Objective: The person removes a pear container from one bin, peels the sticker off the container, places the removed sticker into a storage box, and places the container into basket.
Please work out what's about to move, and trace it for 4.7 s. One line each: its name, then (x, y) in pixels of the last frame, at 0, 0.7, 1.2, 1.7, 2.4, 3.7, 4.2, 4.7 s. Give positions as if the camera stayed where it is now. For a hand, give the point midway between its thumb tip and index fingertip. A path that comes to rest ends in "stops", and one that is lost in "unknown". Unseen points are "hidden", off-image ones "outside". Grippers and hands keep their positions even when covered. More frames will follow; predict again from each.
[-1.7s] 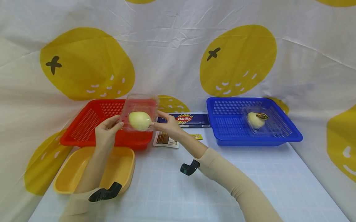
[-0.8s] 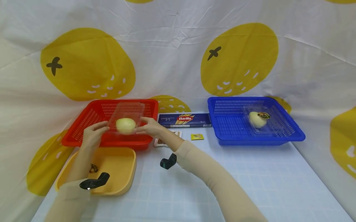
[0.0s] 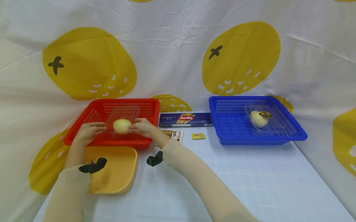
clear plastic container with pear: (122, 121) (121, 124) (121, 124) (119, 122) (116, 123) (106, 123) stops
left hand: (102, 126) (104, 121) (112, 118) (129, 118) (126, 119) (112, 116) (127, 114) (145, 111)
right hand: (129, 124) (124, 128) (127, 125) (134, 116) (178, 113) (283, 114) unknown

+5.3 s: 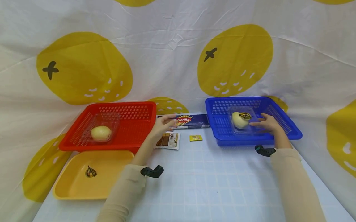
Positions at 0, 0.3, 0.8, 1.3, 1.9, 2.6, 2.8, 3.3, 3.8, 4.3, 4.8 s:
clear plastic container with pear: (243, 120) (239, 120) (240, 120) (240, 120) (240, 121) (239, 120) (239, 120) (241, 116) (244, 112) (243, 113) (241, 118)
black and gold sticker: (245, 115) (242, 116) (242, 116) (242, 116) (241, 116) (241, 116) (241, 116) (243, 113) (246, 106) (245, 107) (244, 110)
left hand: (176, 119) (193, 119) (219, 117) (231, 117) (236, 121) (237, 122) (238, 123) (237, 120) (234, 117) (232, 117) (227, 121)

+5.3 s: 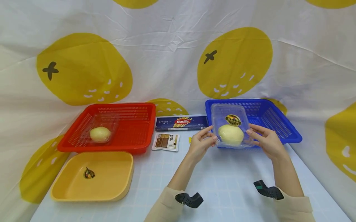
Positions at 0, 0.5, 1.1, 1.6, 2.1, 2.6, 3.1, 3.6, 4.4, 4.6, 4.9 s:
clear plastic container with pear: (231, 126) (220, 133) (207, 140) (196, 148) (189, 156) (186, 161) (184, 163) (186, 166) (187, 169) stops
black and gold sticker: (233, 120) (222, 128) (208, 135) (197, 143) (190, 151) (186, 155) (185, 157) (185, 160) stops
left hand: (215, 133) (203, 143) (189, 151) (178, 160) (171, 168) (168, 172) (166, 173) (167, 176) (169, 164) (175, 159) (182, 158)
right hand: (250, 129) (238, 136) (223, 142) (211, 151) (203, 160) (199, 164) (198, 165) (199, 167) (200, 164) stops

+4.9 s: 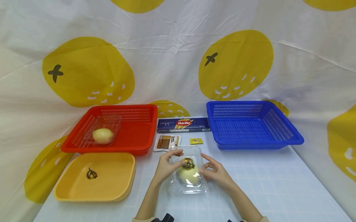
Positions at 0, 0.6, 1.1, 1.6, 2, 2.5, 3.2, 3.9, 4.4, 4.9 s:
left hand: (183, 159) (185, 162) (185, 162) (186, 164) (187, 165) (185, 162) stops

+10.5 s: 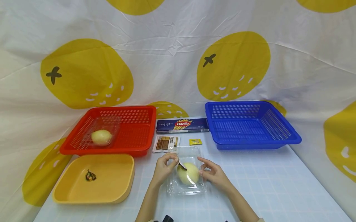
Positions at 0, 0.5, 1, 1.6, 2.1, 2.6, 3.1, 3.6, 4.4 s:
black and gold sticker: (182, 166) (182, 166) (182, 166) (181, 165) (181, 165) (179, 162) (175, 160) (155, 160) (115, 174)
left hand: (177, 163) (177, 162) (177, 162) (176, 162) (176, 161) (173, 160) (168, 160) (146, 159) (107, 173)

